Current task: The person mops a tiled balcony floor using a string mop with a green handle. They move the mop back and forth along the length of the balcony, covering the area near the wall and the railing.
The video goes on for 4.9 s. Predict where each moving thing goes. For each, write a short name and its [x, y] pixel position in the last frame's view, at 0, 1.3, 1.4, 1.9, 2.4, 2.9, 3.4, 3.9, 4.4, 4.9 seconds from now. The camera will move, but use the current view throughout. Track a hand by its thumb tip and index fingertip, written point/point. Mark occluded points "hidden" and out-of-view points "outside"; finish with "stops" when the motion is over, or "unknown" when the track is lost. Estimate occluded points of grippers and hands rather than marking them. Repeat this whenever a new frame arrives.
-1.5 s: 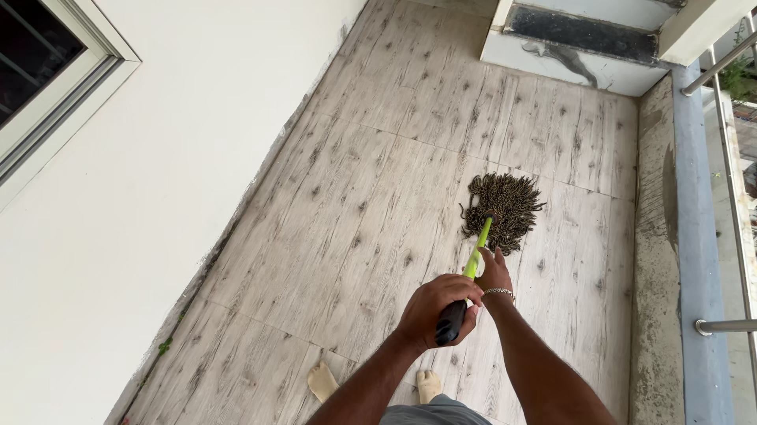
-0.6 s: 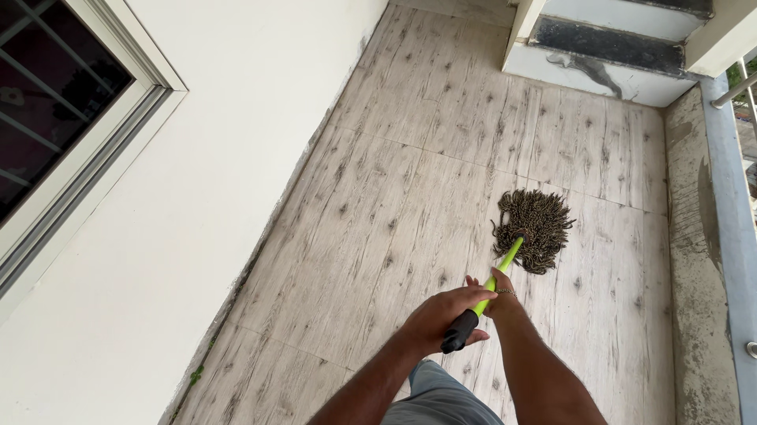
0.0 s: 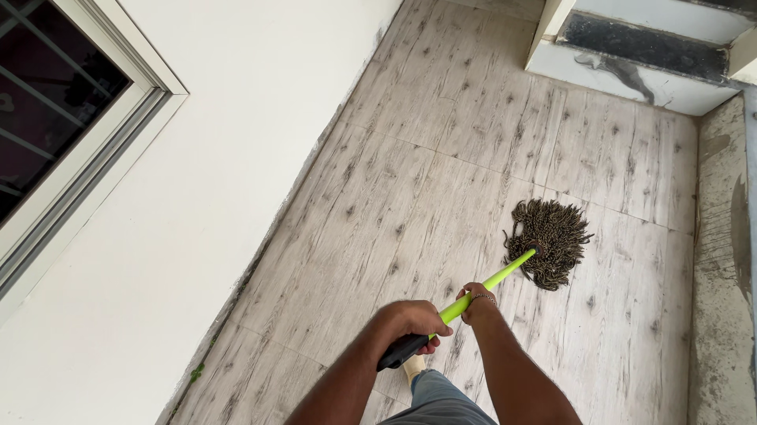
string mop with green handle: [497, 279] [409, 255] [415, 251] [329, 202] [321, 223] [461, 275] [348, 211] [335, 209] [425, 270] [275, 242]
left hand: [453, 331]/[440, 337] [361, 367]/[366, 326] [364, 356]/[373, 318] [289, 315]/[287, 289] [287, 351]/[293, 315] [382, 353]/[394, 341] [301, 324]/[303, 293] [305, 323]/[304, 290] [339, 360]/[354, 326] [253, 370]/[248, 337]
right hand: [467, 283]/[470, 289] [386, 307]/[406, 290] [393, 303]/[415, 284] [312, 267]/[338, 240] [312, 294]/[337, 263] [419, 315]/[456, 306] [326, 274]/[355, 252] [326, 277]/[351, 248] [380, 317]/[419, 303] [271, 312]/[295, 275]

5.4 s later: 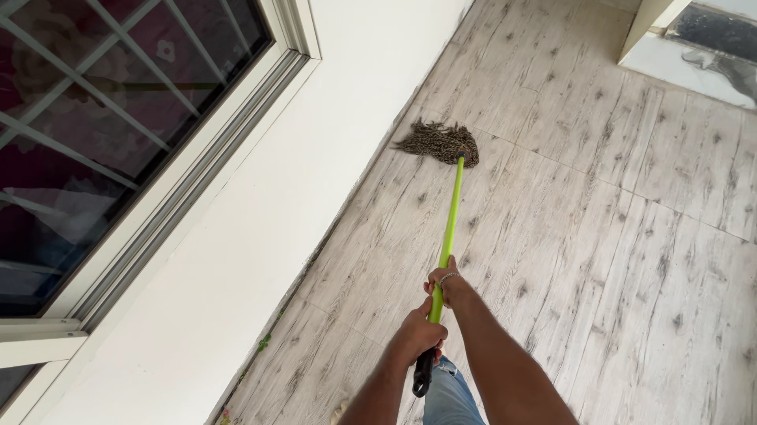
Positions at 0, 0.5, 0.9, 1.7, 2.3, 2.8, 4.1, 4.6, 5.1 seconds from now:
string mop with green handle: [452, 222] [587, 260] [487, 217] [532, 327] [467, 314] [343, 303] [324, 304] [423, 319] [529, 416]
left hand: [441, 337]/[432, 293] [514, 336]/[515, 308] [459, 335]/[436, 299] outside/[499, 407] outside/[398, 390] outside/[324, 400] outside/[295, 410] outside/[396, 417] outside
right hand: [430, 283]/[452, 258] [520, 300]/[551, 292] [448, 282]/[473, 257] [491, 375]/[513, 348] [415, 360]/[451, 339] [337, 364]/[360, 323] [312, 374]/[339, 330] [403, 384]/[430, 344] outside/[505, 423]

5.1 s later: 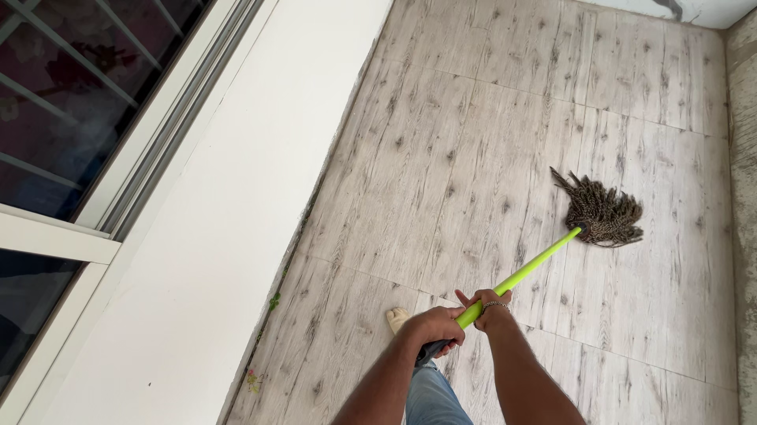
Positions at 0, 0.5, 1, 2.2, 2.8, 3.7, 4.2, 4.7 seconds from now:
string mop with green handle: [532, 266] [371, 225] [393, 216] [366, 149] [484, 179] [324, 243] [439, 232] [496, 259]
left hand: [459, 341]/[467, 306] [355, 359]/[343, 321] [393, 336]/[385, 297] [385, 242]/[365, 225] [476, 271]/[465, 243] [345, 371]/[329, 337] [442, 343]/[440, 319] [428, 351]/[432, 323]
right hand: [473, 300]/[511, 290] [352, 298]/[374, 262] [385, 281]/[403, 245] [366, 217]/[377, 186] [462, 239]/[478, 215] [328, 308]/[339, 269] [424, 287]/[432, 257] [440, 300]/[470, 287]

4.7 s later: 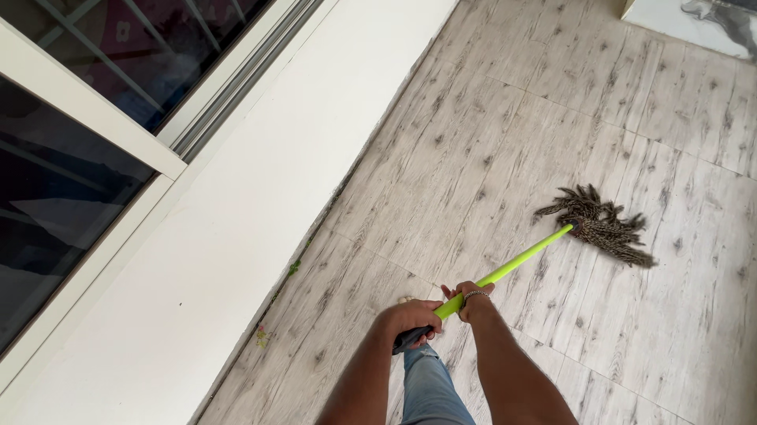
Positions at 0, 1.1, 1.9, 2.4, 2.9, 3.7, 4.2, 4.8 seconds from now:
string mop with green handle: [520, 260] [482, 266] [389, 256] [364, 274] [555, 349] [454, 252] [482, 282] [711, 404]
left hand: [439, 331]/[446, 308] [447, 383]/[451, 333] [343, 393]/[339, 352] [364, 416]/[351, 365] outside/[495, 401] [422, 394]/[402, 354] [516, 424]/[496, 396] outside
right hand: [457, 293]/[488, 286] [449, 314]/[469, 290] [354, 322]/[383, 290] [358, 337]/[374, 296] [495, 376]/[517, 364] [415, 326]/[437, 294] [463, 341]/[481, 302] outside/[660, 410]

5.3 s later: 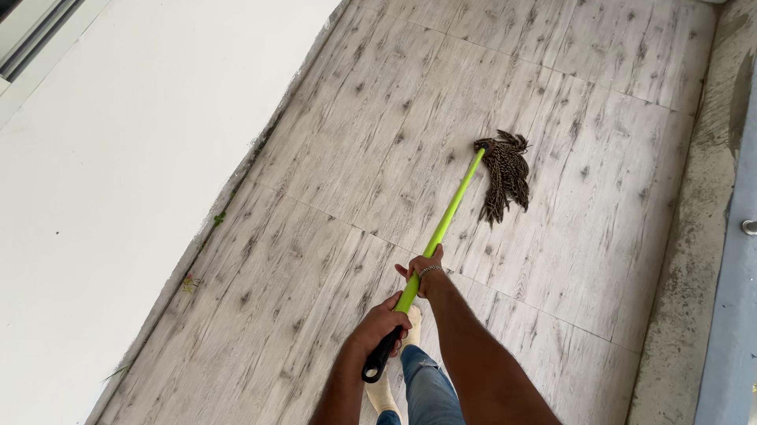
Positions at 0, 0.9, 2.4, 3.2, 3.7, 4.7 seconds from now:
string mop with green handle: [450, 215] [454, 174] [394, 117] [571, 101] [505, 85] [488, 101]
left hand: [409, 325]/[405, 291] [458, 273]/[442, 233] [441, 195]/[420, 177] [525, 162]/[528, 148] [456, 148]/[459, 140] [500, 171]/[480, 140]
right hand: [410, 272]/[440, 246] [435, 235]/[464, 207] [397, 185]/[401, 158] [522, 152]/[536, 147] [457, 140]/[486, 132] [469, 158]/[480, 142]

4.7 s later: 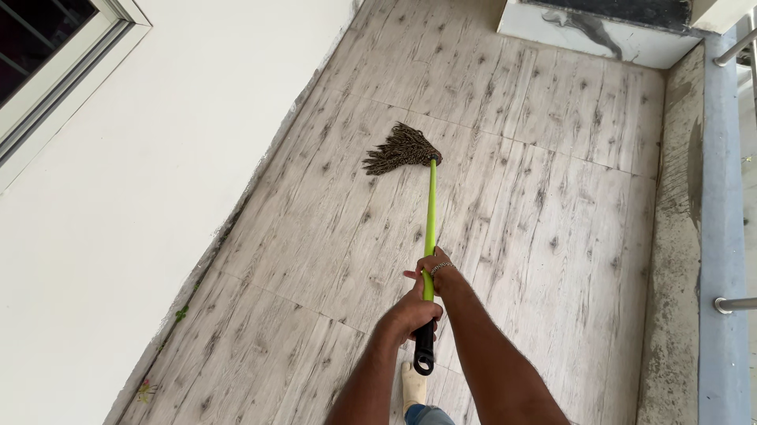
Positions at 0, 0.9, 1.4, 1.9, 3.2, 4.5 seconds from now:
string mop with green handle: [431, 221] [476, 252] [493, 205] [495, 238] [438, 253] [499, 157]
left hand: [438, 317]/[421, 272] [448, 328]/[448, 312] [461, 240]/[468, 250] [490, 314]/[488, 313] [413, 315]/[406, 283] [517, 175]/[501, 195]
right hand: [420, 273]/[433, 248] [457, 275]/[468, 277] [480, 231]/[480, 218] [482, 267]/[486, 252] [443, 308]/[459, 253] [479, 185]/[471, 175]

